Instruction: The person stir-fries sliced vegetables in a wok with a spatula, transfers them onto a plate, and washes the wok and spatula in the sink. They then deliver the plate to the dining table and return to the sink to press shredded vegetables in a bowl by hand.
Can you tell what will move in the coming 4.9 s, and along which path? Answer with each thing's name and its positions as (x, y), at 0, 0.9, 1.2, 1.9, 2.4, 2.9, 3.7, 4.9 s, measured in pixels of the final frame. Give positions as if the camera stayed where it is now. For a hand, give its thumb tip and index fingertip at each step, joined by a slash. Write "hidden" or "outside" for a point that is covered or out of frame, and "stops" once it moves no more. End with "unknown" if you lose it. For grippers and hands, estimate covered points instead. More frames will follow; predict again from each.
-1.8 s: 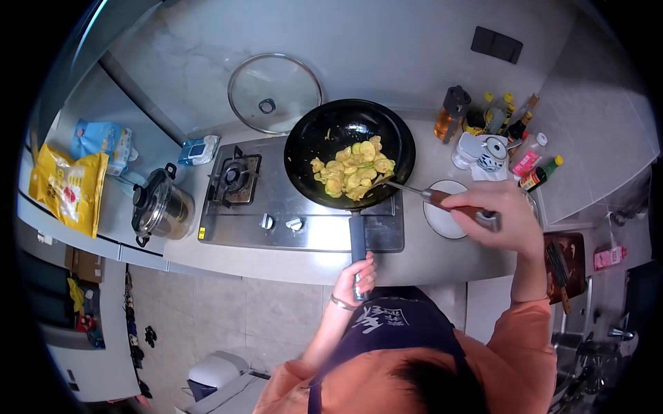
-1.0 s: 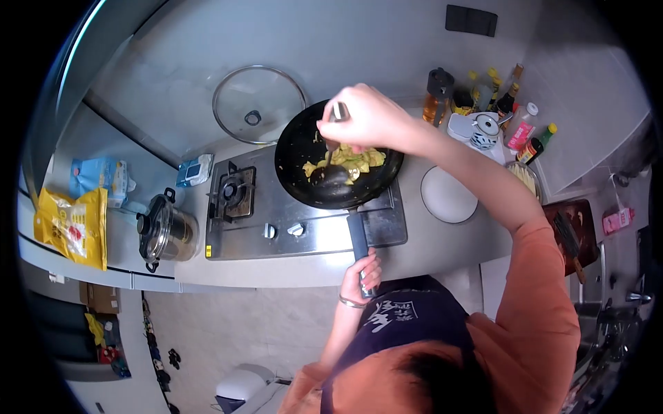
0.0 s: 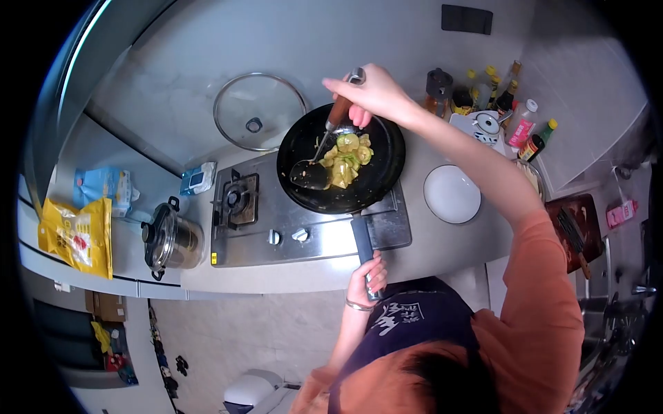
metal spatula with wooden handle: (324, 140) (396, 153) (404, 168) (398, 171) (383, 158) (391, 159) (343, 116) (386, 119)
yellow-green vegetable slices: (346, 159) (340, 165) (341, 165) (344, 169) (346, 171) (347, 171) (345, 169) (338, 171)
right hand: (328, 87)/(343, 103) (430, 138)/(431, 147) (444, 152)/(443, 160) (426, 168)/(433, 172) (406, 168)/(408, 165) (419, 156)/(418, 159) (319, 83)/(335, 92) (379, 83)/(388, 90)

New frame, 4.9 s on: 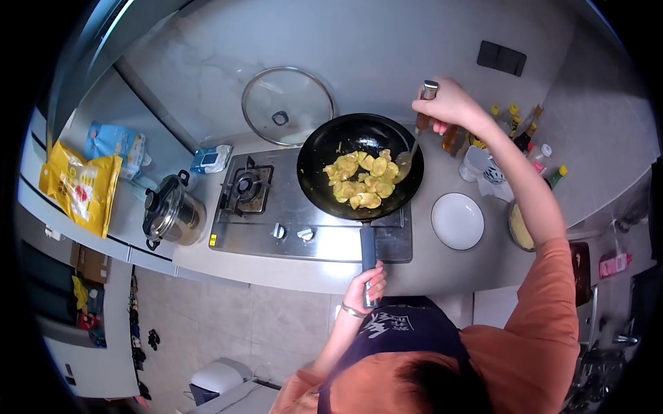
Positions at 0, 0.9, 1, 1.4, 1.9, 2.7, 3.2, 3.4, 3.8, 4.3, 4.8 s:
black wok with gray handle: (360, 167) (352, 168) (352, 169) (351, 169) (348, 170) (346, 169) stops
metal spatula with wooden handle: (416, 139) (381, 144) (402, 165) (369, 157) (387, 152) (379, 150) (366, 168) (398, 152) (377, 156) (372, 178) (408, 167)
yellow-green vegetable slices: (363, 178) (335, 167) (335, 165) (338, 156) (344, 162) (329, 159) (338, 166) (337, 160) (334, 162) (336, 165) (344, 163)
right hand: (418, 104)/(424, 113) (406, 120)/(404, 128) (414, 131)/(417, 142) (393, 137)/(393, 145) (408, 150)/(407, 151) (411, 125)/(407, 134) (389, 148)/(391, 158) (418, 129)/(420, 140) (401, 145)/(402, 151) (395, 158)/(397, 166) (423, 144)/(424, 152)

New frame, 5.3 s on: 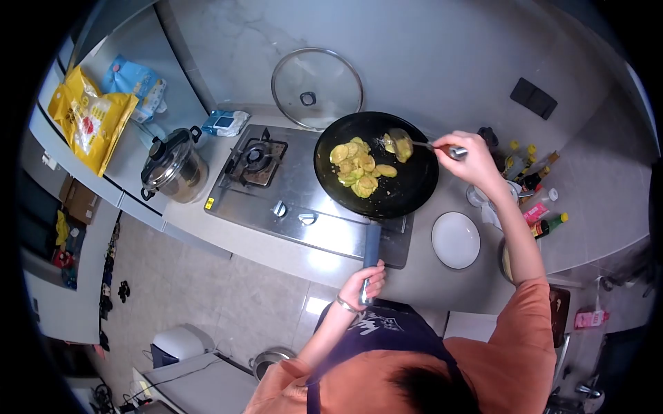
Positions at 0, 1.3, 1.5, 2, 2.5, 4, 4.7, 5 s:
black wok with gray handle: (376, 165) (384, 165) (384, 165) (385, 163) (381, 159) (489, 214) (502, 225) (504, 225)
metal spatula with wooden handle: (425, 145) (408, 185) (442, 150) (434, 149) (414, 132) (507, 232) (506, 267) (513, 272)
yellow-green vegetable slices: (359, 166) (378, 169) (375, 164) (371, 161) (367, 155) (476, 233) (477, 246) (478, 247)
left hand: (379, 268)/(380, 267) (312, 219)/(304, 210) (337, 238)/(333, 244) (377, 258)/(384, 259) (360, 264)/(360, 261) (407, 315)/(404, 309) (420, 318)/(420, 312) (422, 319)/(421, 313)
right hand: (439, 153)/(436, 146) (442, 208)/(432, 203) (463, 140)/(461, 139) (472, 141)/(463, 143) (448, 132)/(444, 129) (525, 262)/(520, 245) (515, 306)/(517, 284) (526, 312)/(526, 292)

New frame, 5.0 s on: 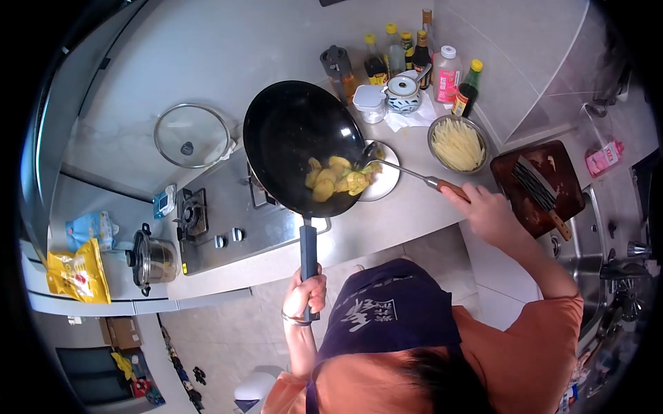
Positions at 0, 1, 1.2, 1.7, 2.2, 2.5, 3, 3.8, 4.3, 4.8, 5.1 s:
black wok with gray handle: (306, 149) (309, 144) (313, 142) (316, 140) (306, 140) (302, 140) (303, 140) (316, 135) (310, 135) (278, 147) (264, 159)
metal spatula with wooden handle: (413, 174) (385, 132) (376, 130) (386, 132) (408, 156) (423, 153) (402, 128) (359, 114) (389, 136) (420, 187) (417, 202)
yellow-green vegetable slices: (339, 178) (347, 173) (349, 173) (358, 170) (363, 173) (360, 173) (361, 171) (368, 169) stops
left hand: (320, 281)/(316, 276) (325, 278)/(320, 275) (326, 278)/(321, 276) (327, 277)/(322, 275) (324, 272)/(319, 272) (322, 272)/(318, 271) (327, 275)/(320, 274) (341, 276)/(334, 276) (344, 275)/(337, 275) (304, 280)/(302, 274) (287, 279)/(285, 275)
right hand: (472, 209)/(448, 187) (452, 138)/(427, 130) (438, 127)/(413, 123) (441, 136)/(414, 131) (466, 180)/(441, 161) (486, 177)/(465, 160) (467, 130)/(445, 124) (415, 96)/(386, 96) (445, 119)/(419, 118) (460, 238)/(464, 214) (440, 256)/(446, 238)

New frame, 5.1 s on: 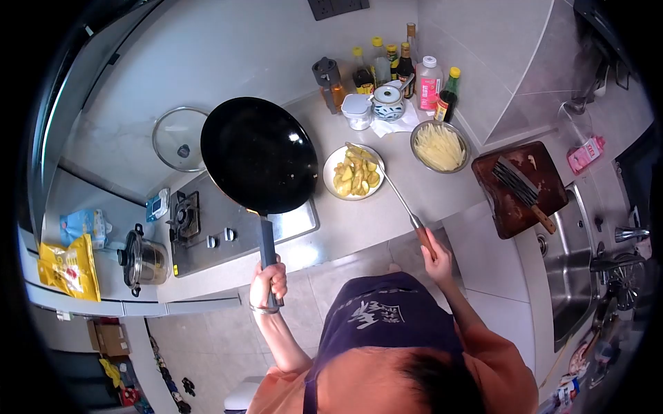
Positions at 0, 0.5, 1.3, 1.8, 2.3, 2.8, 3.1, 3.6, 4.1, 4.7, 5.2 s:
black wok with gray handle: (259, 156) (251, 163) (244, 163) (244, 163) (244, 163) (244, 163) (244, 163) (244, 163) (259, 165) (538, 200) (574, 259)
metal spatula with wooden handle: (400, 197) (396, 200) (396, 206) (406, 210) (412, 208) (406, 210) (404, 211) (407, 210) (438, 214) (570, 300) (573, 303)
left hand: (277, 266)/(276, 263) (257, 255)/(258, 252) (261, 244)/(277, 236) (415, 228)/(415, 240) (417, 230)/(415, 240) (415, 222)/(414, 236) (412, 222)/(412, 235) (254, 253)/(278, 249) (252, 276)/(260, 274) (488, 289)/(486, 286) (553, 294)/(551, 297)
right hand: (424, 247)/(429, 229) (418, 251)/(422, 232) (400, 259)/(404, 257) (405, 259)/(413, 248) (404, 261)/(415, 249) (406, 258)/(416, 251) (402, 256)/(411, 249) (409, 254)/(400, 268) (456, 282)/(444, 292) (570, 351)/(567, 355) (592, 328)/(589, 332)

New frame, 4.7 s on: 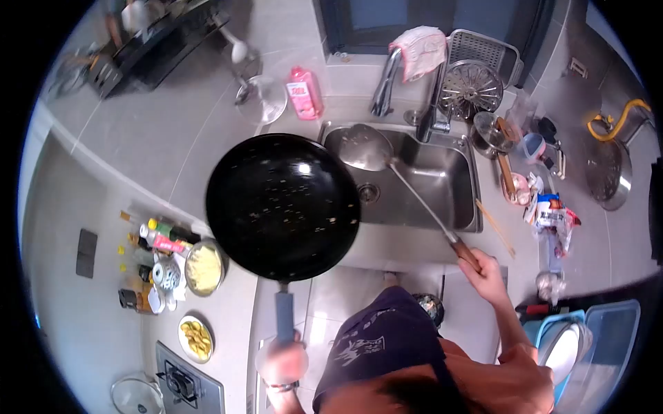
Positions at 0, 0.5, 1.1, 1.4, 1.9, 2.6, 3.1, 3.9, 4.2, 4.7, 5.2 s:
black wok with gray handle: (283, 207) (390, 168) (371, 169) (368, 176) (367, 188) (364, 183) stops
metal spatula with wooden handle: (423, 203) (440, 185) (406, 186) (387, 168) (387, 168) (386, 178) (385, 192) (390, 194) (385, 186) (390, 190) (393, 179)
left hand: (289, 345)/(294, 338) (388, 236)/(389, 241) (407, 201)/(408, 207) (432, 205)/(434, 209) (434, 216)/(436, 217) (414, 208)/(419, 208) (300, 293)/(303, 292) (323, 319)/(325, 320) (324, 320)/(327, 321) (322, 322)/(328, 324) (327, 328)/(329, 330)
right hand: (459, 265)/(464, 267) (473, 189)/(475, 196) (426, 173)/(437, 183) (443, 136)/(444, 128) (431, 148)/(429, 145) (418, 173)/(417, 166) (410, 194)/(417, 190) (408, 191)/(411, 186) (402, 187)/(402, 180) (407, 190)/(409, 185) (407, 184)/(413, 181)

